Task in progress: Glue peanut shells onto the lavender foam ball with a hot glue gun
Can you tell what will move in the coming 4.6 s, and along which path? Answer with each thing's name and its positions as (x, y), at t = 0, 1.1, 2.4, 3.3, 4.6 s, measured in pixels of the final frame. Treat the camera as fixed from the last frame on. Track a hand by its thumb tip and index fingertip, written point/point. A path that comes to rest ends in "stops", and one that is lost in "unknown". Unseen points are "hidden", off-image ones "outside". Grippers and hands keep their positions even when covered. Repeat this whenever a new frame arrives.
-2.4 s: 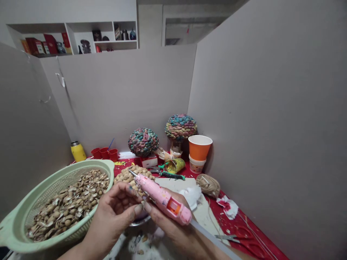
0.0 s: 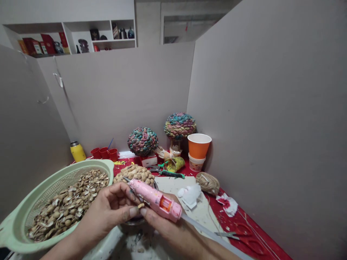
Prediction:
pink hot glue gun: (155, 200) (162, 196) (160, 202) (161, 220) (160, 219)
peanut shell piece: (141, 206) (142, 208) (121, 198) stops
left hand: (140, 211)/(134, 204) (141, 209)/(137, 201) (120, 196)/(117, 186) (123, 200)/(113, 194) (119, 199)/(113, 195)
right hand: (142, 210)/(137, 210) (143, 202)/(143, 209) (141, 207)/(135, 200) (144, 229)/(149, 233) (146, 225)/(150, 231)

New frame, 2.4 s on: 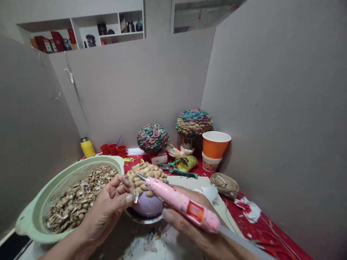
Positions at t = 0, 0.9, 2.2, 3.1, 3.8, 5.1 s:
pink hot glue gun: (182, 204) (181, 223) (179, 222) (179, 226) (178, 226) (178, 230)
left hand: (135, 194)/(130, 183) (137, 198)/(126, 191) stops
right hand: (161, 209)/(152, 200) (163, 232)/(167, 235) (164, 227)/(168, 233) (159, 232)/(174, 236) stops

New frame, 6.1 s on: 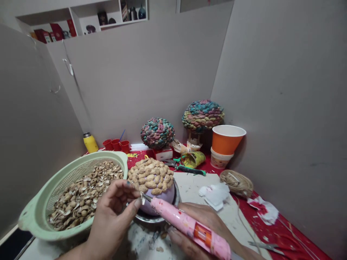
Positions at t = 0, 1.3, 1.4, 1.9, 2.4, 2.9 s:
peanut shell piece: (142, 198) (142, 201) (142, 201) (143, 203) (146, 210) (150, 216)
left hand: (139, 197)/(133, 191) (141, 202)/(132, 186) (141, 202)/(133, 187) (142, 203)/(133, 187) (145, 207)/(139, 187) (149, 215)/(144, 193)
right hand: (168, 229)/(178, 239) (171, 232)/(164, 232) (171, 232)/(163, 232) (171, 234)/(162, 232) (172, 234)/(151, 226) (173, 235)/(151, 220)

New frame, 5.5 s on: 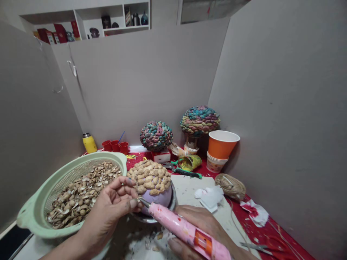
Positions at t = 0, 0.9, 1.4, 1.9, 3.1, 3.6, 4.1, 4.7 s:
pink hot glue gun: (187, 232) (191, 227) (191, 225) (191, 225) (189, 230) (180, 241) (172, 251) (195, 240)
peanut shell piece: (139, 203) (137, 196) (138, 196) (137, 196) (139, 196) (139, 196) (128, 187) hidden
left hand: (139, 197)/(134, 185) (136, 195)/(131, 183) (137, 195)/(130, 183) (137, 194)/(131, 183) (138, 195)/(131, 186) (139, 196)/(132, 187) (127, 185)/(119, 175) (129, 193)/(140, 185)
right hand: (167, 236)/(180, 241) (170, 232)/(178, 240) (170, 229)/(170, 233) (169, 228)/(174, 235) (169, 231)/(179, 242) unknown

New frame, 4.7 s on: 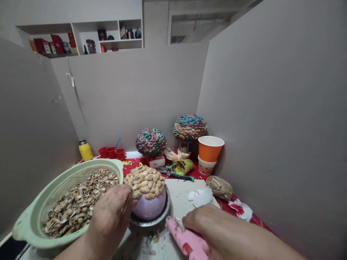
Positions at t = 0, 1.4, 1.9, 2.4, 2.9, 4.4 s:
pink hot glue gun: (188, 240) (194, 217) stops
left hand: (126, 199)/(136, 190) (134, 196)/(146, 188) (140, 192)/(146, 187) (137, 192)/(137, 174) (138, 190)/(132, 171) (139, 192)/(136, 174)
right hand: (203, 248)/(200, 246) (151, 175)/(147, 171) (148, 184)/(143, 174) (145, 184)/(145, 178) (149, 187)/(145, 179) (148, 187)/(146, 180)

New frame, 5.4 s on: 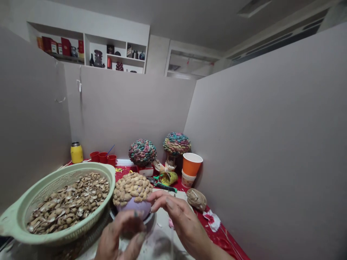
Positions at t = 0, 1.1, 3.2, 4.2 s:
pink hot glue gun: (171, 223) (171, 223) (175, 212) (213, 210)
right hand: (164, 199)/(152, 214) outside (189, 230)/(176, 210) (208, 222)/(212, 231)

